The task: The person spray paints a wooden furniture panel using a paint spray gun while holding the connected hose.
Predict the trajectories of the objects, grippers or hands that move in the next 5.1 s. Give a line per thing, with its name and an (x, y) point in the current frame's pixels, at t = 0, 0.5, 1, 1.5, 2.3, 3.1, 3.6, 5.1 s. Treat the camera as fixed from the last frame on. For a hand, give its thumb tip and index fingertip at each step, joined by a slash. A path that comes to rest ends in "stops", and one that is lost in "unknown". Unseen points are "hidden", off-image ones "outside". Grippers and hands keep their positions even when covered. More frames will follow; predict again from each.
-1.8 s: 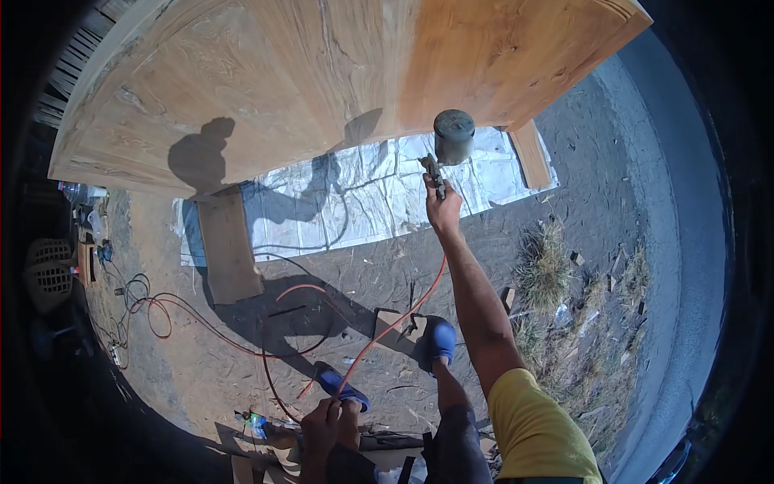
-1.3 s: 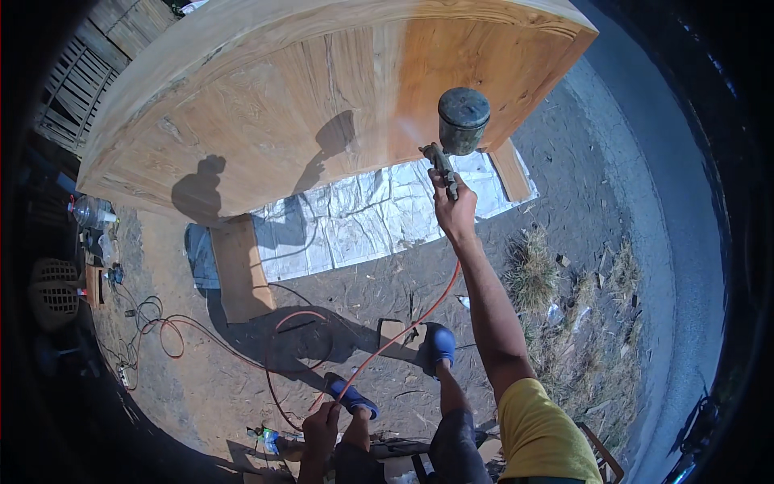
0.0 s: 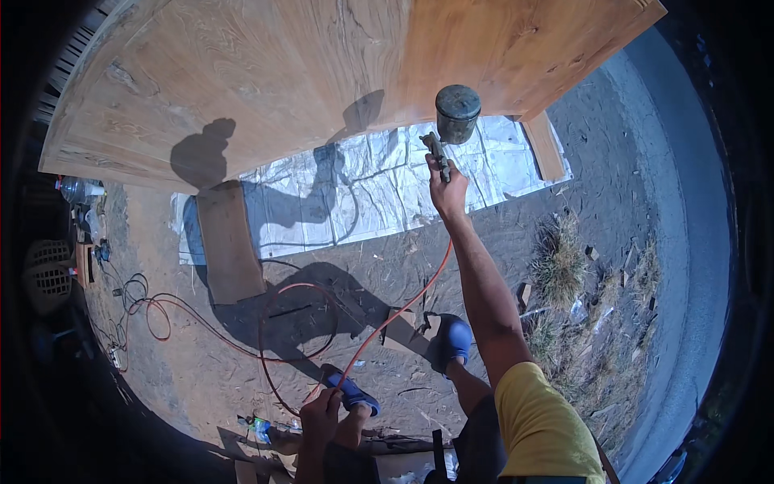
paint spray gun with metal cup: (452, 131) (463, 123) (584, 18) (519, 52) (449, 137) (637, 8) (509, 37) (493, 37)
red air hose: (379, 330) (398, 304) (409, 253) (390, 248) (391, 276) (419, 218) (388, 235) (387, 264)
left hand: (338, 395)/(337, 392) (341, 340)/(337, 337) (348, 304)/(345, 300) (336, 290)/(333, 288) (348, 289)/(342, 288) (368, 263)/(363, 262) (340, 274)/(336, 274) (343, 290)/(338, 287)
right hand: (429, 158)/(434, 166) (440, 162)/(450, 167) (521, 65)/(520, 60) (472, 102)/(476, 105) (435, 166)/(445, 172) (580, 44)/(569, 45) (473, 92)/(476, 93) (450, 103)/(461, 100)

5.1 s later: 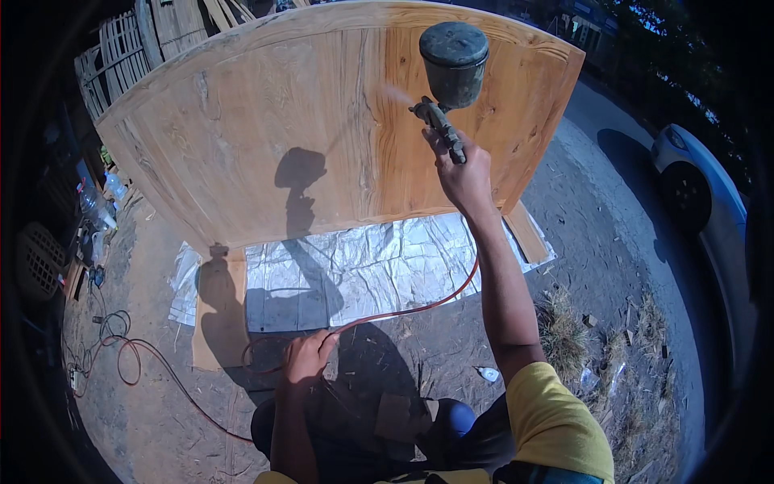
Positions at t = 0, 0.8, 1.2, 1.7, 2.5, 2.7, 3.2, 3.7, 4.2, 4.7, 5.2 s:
paint spray gun with metal cup: (451, 92) (440, 116) (422, 192) (409, 220) (442, 45) (441, 14) (417, 144) (402, 218) (402, 225) (410, 111) (400, 51)
red air hose: (381, 316) (373, 317) (368, 338) (370, 354) (374, 328) (365, 314) (345, 339) (336, 358) (341, 363) (353, 338) (342, 318)
left hand: (335, 337)/(329, 339) (323, 341)/(319, 341) (326, 348)/(320, 351) (329, 357)/(322, 361) (329, 355)/(324, 357) (318, 354)/(315, 355) (295, 359)/(294, 362) (292, 370)/(288, 373) (299, 370)/(294, 373) (301, 357)/(300, 359) (297, 355)/(296, 357)
right hand: (428, 139)/(438, 146) (416, 156)/(426, 165) (405, 223)/(414, 229) (397, 243)/(410, 256) (410, 93)/(428, 110) (405, 61)/(419, 68) (390, 183)/(404, 194) (385, 243)/(397, 255) (385, 247)/(397, 259) (387, 159)/(398, 160) (365, 97)/(390, 118)

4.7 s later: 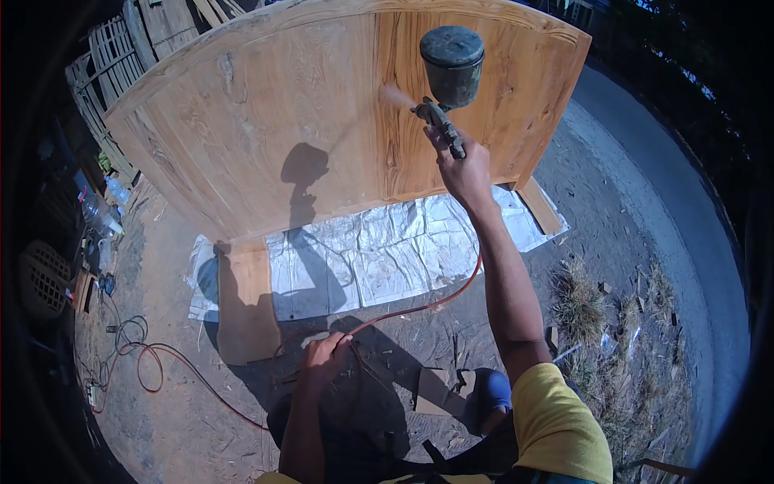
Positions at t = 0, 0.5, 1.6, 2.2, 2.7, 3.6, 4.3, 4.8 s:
paint spray gun with metal cup: (450, 92) (452, 37) (411, 207) (431, 103) (437, 20) (398, 202) (410, 122) outside
red air hose: (397, 315) (386, 295) (377, 346) (390, 320) (381, 295) (364, 345) (374, 328) (374, 295)
left hand: (347, 339)/(344, 341) (343, 337)/(341, 339) (339, 358)/(335, 362) (347, 344)/(342, 345) (341, 340)/(339, 340) (326, 360)/(322, 366) (329, 348)/(326, 350) (328, 342)/(327, 342)
right hand: (432, 136)/(438, 138) (421, 77)/(440, 97) (400, 229)/(411, 237) (413, 144)/(425, 152) (405, 62)/(415, 66) (389, 229)/(402, 237) (396, 164)/(409, 172) (377, 45)/(396, 56)

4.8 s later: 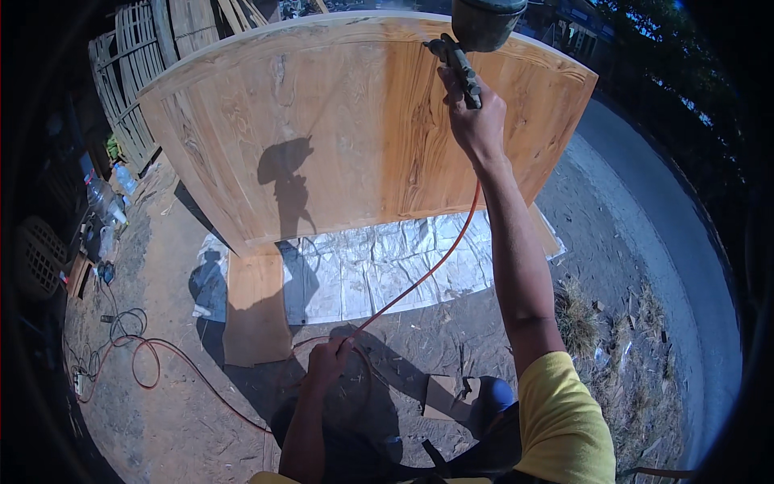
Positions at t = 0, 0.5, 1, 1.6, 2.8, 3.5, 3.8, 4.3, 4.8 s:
paint spray gun with metal cup: (474, 38) (442, 133) (417, 208) (417, 199) (428, 119) (398, 218) (403, 217) (417, 121) (428, 41)
red air hose: (397, 299) (390, 320) (381, 342) (383, 344) (382, 316) (366, 348) (377, 349) (382, 323) (377, 300)
left hand: (351, 342)/(348, 342) (346, 346)/(340, 348) (342, 354)/(337, 360) (345, 357)/(339, 361) (343, 344)/(339, 348) (336, 362)/(331, 367) (341, 360)/(335, 365) (344, 346)/(340, 351) (341, 342)/(338, 343)
right hand: (441, 76)/(451, 87) (421, 170)/(431, 178) (403, 235)/(412, 241) (406, 227)/(415, 234) (408, 156)/(421, 168) (388, 243)/(398, 251) (389, 241)/(402, 251) (403, 160)/(410, 165) (397, 80)/(411, 95)

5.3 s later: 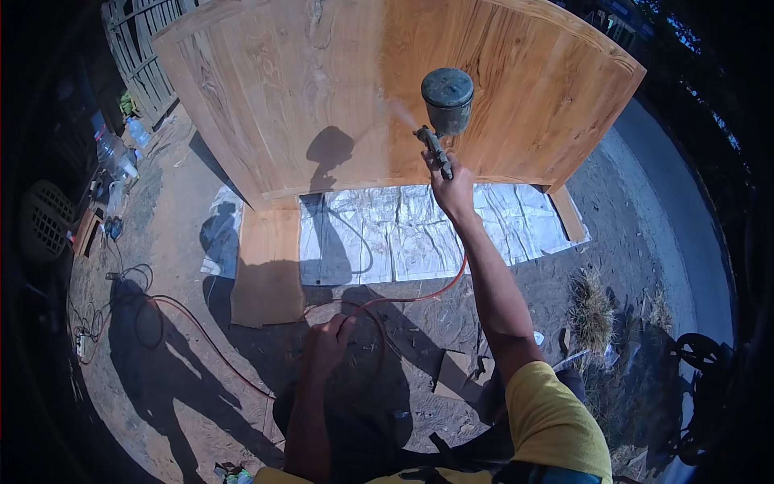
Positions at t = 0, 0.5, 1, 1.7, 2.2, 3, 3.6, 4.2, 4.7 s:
paint spray gun with metal cup: (445, 121) (423, 180) (458, 143) outside (446, 105) (414, 177) (454, 7) (443, 57) (407, 179)
red air hose: (394, 300) (387, 317) (405, 308) (413, 263) (390, 292) (375, 326) (387, 281) (375, 276) (354, 316)
left hand: (353, 320)/(347, 324) (351, 328)/(345, 334) (360, 321)/(353, 326) (370, 302)/(366, 298) (344, 315)/(340, 318) (337, 334)/(331, 340) (342, 310)/(339, 314) (327, 305)/(325, 309) (312, 327)/(308, 332)
right hand: (425, 156)/(439, 169) (409, 204)/(419, 212) (440, 176)/(447, 182) (482, 13)/(486, 35) (419, 143)/(430, 153) (402, 200)/(412, 207) (421, 48)/(436, 65) (416, 98)/(428, 107) (393, 205)/(402, 213)

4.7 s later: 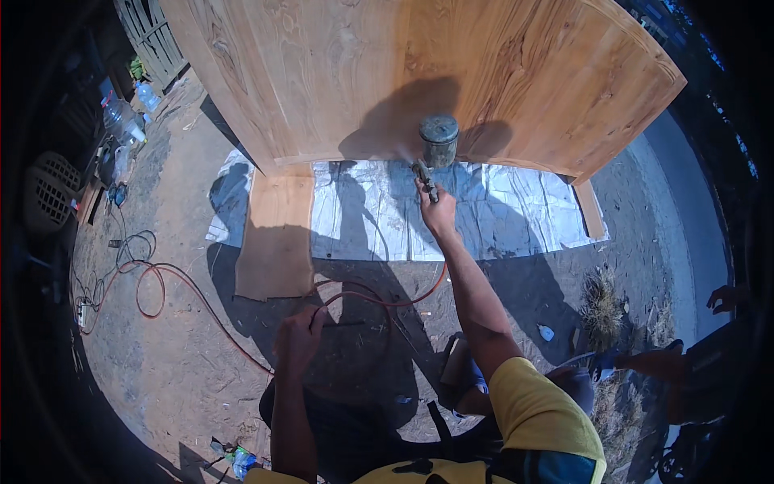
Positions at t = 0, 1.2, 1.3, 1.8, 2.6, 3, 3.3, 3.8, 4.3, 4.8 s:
paint spray gun with metal cup: (437, 155) outside outside (450, 100) (443, 87) outside outside (436, 91) (409, 156) (438, 164)
red air hose: (369, 299) (386, 246) (381, 246) (365, 291) (377, 288) (391, 255) (381, 246) (361, 278) (351, 302) (357, 301)
left hand: (324, 308)/(319, 312) (337, 287)/(334, 289) (331, 286)/(327, 286) (288, 299)/(278, 287) (326, 300)/(320, 293) (335, 291)/(331, 288) (325, 293)/(322, 292) (306, 300)/(303, 301) (304, 314)/(301, 313) (306, 314)/(303, 313)
right hand: (420, 181)/(428, 190) outside/(486, 2) outside/(484, 15) (433, 132)/(436, 139) (428, 126)/(437, 132) outside/(467, 1) outside (410, 128)/(423, 141) (392, 183)/(406, 192) (413, 182)/(422, 199)

